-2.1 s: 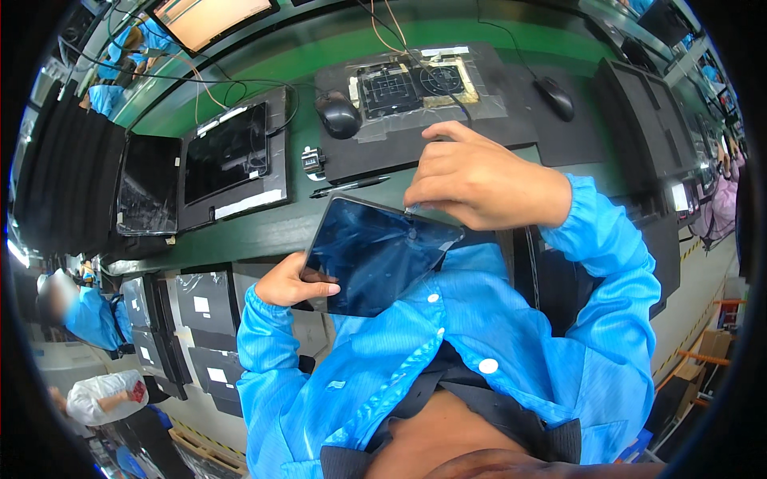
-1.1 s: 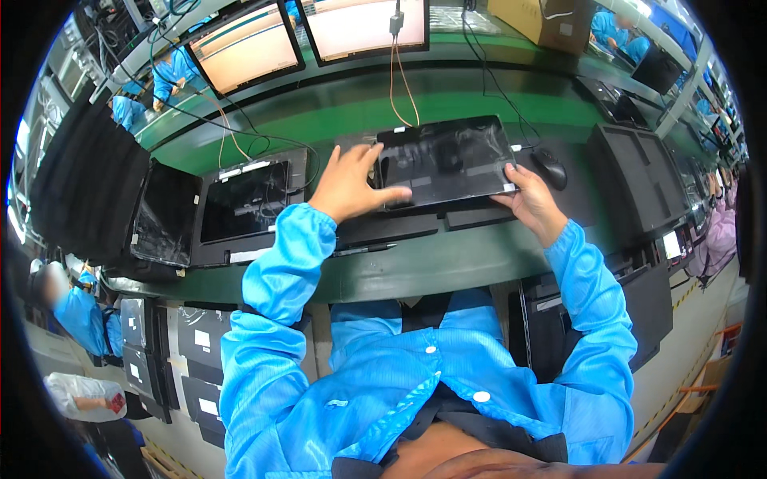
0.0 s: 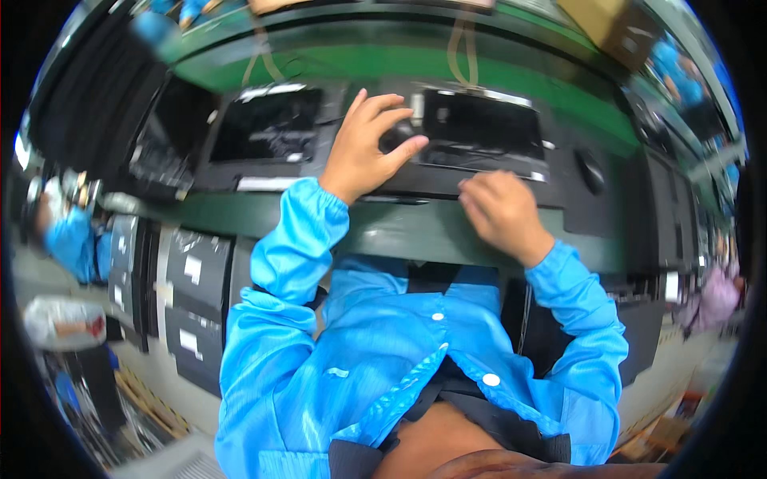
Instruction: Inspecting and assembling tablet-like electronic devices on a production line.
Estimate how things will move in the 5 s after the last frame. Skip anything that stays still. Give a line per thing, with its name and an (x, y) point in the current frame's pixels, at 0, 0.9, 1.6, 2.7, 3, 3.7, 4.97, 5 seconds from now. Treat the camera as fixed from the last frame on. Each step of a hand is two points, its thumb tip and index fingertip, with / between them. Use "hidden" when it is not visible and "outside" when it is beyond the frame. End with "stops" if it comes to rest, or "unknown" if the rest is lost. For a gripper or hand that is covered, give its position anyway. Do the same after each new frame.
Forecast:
black marker pen: (395, 201) (216, 266) (211, 350) hidden hidden hidden (390, 204) (390, 204)
black foam tray: (671, 216) hidden hidden (688, 238) (693, 210) (177, 302) (189, 287) (189, 287)
left hand: (418, 148)/(409, 116) (199, 337)/(184, 342) (199, 335)/(185, 341) (184, 306)/(178, 307) (227, 252)/(231, 237) (207, 361)/(203, 343) (388, 242)/(389, 237) (393, 239)/(394, 235)
right hand: (469, 204)/(470, 187) (212, 274)/(213, 274) (212, 357)/(207, 354) (642, 217)/(660, 208) (667, 235)/(680, 232) (286, 263)/(247, 254) (475, 186)/(490, 161) (506, 166)/(521, 141)

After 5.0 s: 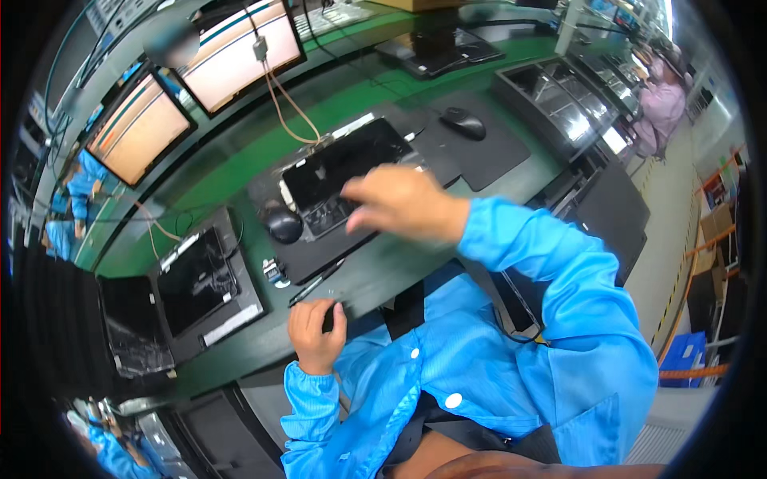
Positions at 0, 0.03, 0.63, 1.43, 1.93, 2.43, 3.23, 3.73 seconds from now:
black tablet with protective film: (425, 54) (425, 54) (426, 59) (428, 57) (544, 79) (573, 107) (563, 99) (563, 99)
left hand: (336, 312)/(332, 309) (339, 307)/(336, 304) (339, 322)/(337, 320) (327, 310)/(328, 317) (318, 312)/(318, 315) (328, 299)/(327, 302) (332, 292)/(329, 300) (330, 291)/(328, 302)
right hand: (363, 225)/(360, 196) (374, 190)/(372, 160) (465, 53)/(471, 64) (465, 51)/(466, 54) (590, 86)/(582, 85) (608, 97)/(609, 101) (347, 275)/(334, 271) (346, 272)/(337, 265)

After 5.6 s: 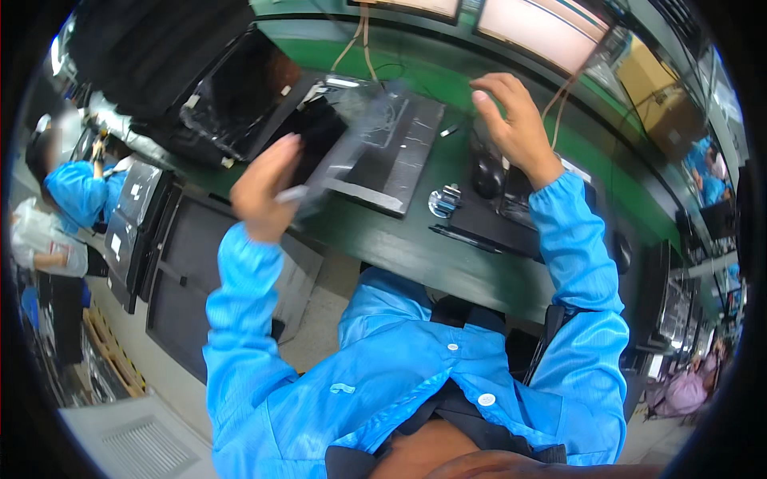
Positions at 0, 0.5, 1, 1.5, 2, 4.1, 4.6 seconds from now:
black tablet with protective film: (342, 144) (205, 248) (210, 238) stops
black tablet with protective film: (674, 311) (674, 311) (674, 311) (674, 311) (680, 299) (311, 174) (322, 163)
black cable with white plug: (461, 120) (461, 120) (461, 120) hidden hidden (441, 130) (446, 124)
left hand: (279, 171)/(282, 156) (183, 259)/(186, 251) (221, 251)/(190, 242) (251, 260)/(239, 235) (383, 338)/(405, 301) (302, 202)/(306, 186) (321, 178)/(331, 166)
right hand: (470, 109)/(476, 93) (472, 175)/(486, 149) (464, 180)/(479, 153) (614, 200)/(629, 186) (663, 295)/(667, 293) (399, 187)/(402, 172) (409, 189)/(412, 173)

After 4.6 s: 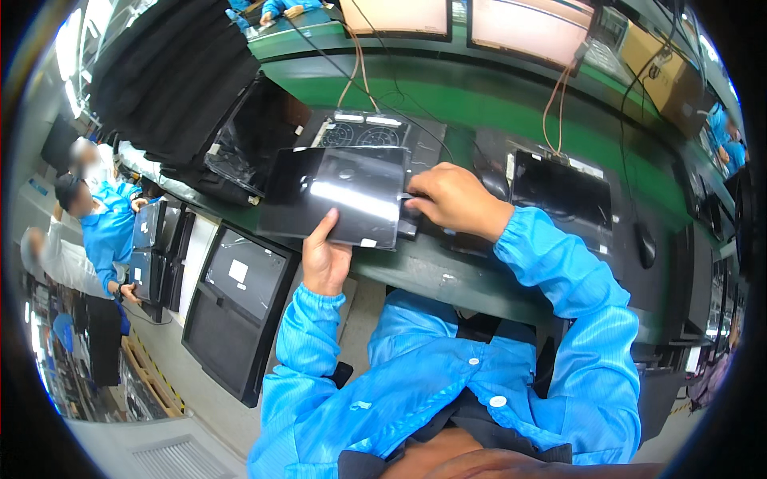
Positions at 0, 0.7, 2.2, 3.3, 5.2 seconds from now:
black tablet with protective film: (561, 195) (561, 195) (561, 195) (561, 195) (216, 331)
black tablet with protective film: (336, 196) (357, 155) (364, 158) stops
black cable with white plug: (441, 146) hidden (457, 153) stops
left hand: (334, 211)/(343, 198) (348, 164)/(369, 200) (321, 164)/(305, 146) (328, 172)/(308, 152) (207, 352)/(206, 333)
right hand: (414, 213)/(416, 197) (405, 204)/(419, 161) (680, 274)/(693, 266) (633, 272)/(646, 251) (651, 240)/(657, 225)

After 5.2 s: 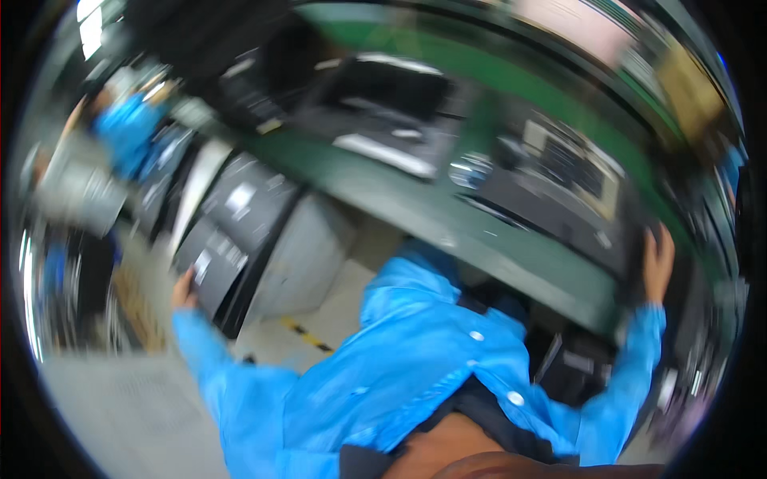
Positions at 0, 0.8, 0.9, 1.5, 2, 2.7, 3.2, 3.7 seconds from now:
black tablet with protective film: (211, 263) (241, 278) stops
black tablet with protective film: (670, 162) (670, 162) (670, 162) (670, 162) (667, 145) (717, 241) (709, 309) (709, 310)
left hand: (199, 286)/(200, 266) (499, 251)/(501, 248) (510, 256)/(513, 253) (505, 260)/(508, 258) (498, 256)/(506, 252) (505, 252)/(508, 251) (508, 247)/(511, 248) (525, 280)/(529, 275)
right hand: (654, 240)/(662, 228) (635, 253)/(649, 238) (635, 252)/(648, 237) (681, 197)/(673, 211) (669, 168)/(668, 170) (719, 280)/(720, 278) (694, 335)/(700, 349) (675, 362)/(690, 328)

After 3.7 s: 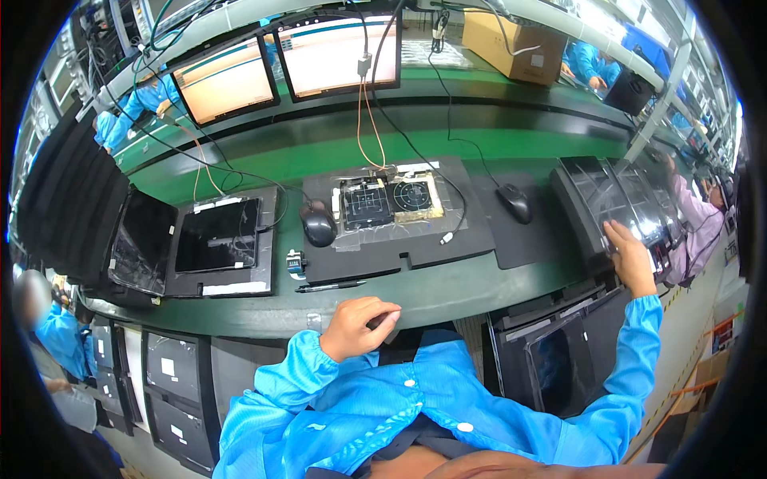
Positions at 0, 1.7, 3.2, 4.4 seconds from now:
black tablet with protective film: (605, 204) (321, 243) (401, 210) (390, 215)
black marker pen: (331, 286) (331, 286) (331, 286) (312, 288)
black cable with white plug: (459, 195) (443, 209) (477, 170) hidden
left hand: (396, 318)/(396, 312) (297, 267)/(311, 259) (373, 258)/(354, 204) (196, 418)/(176, 422)
right hand: (620, 259)/(610, 226) (400, 261)/(398, 248) (457, 248)/(464, 212) (350, 294)/(332, 281)

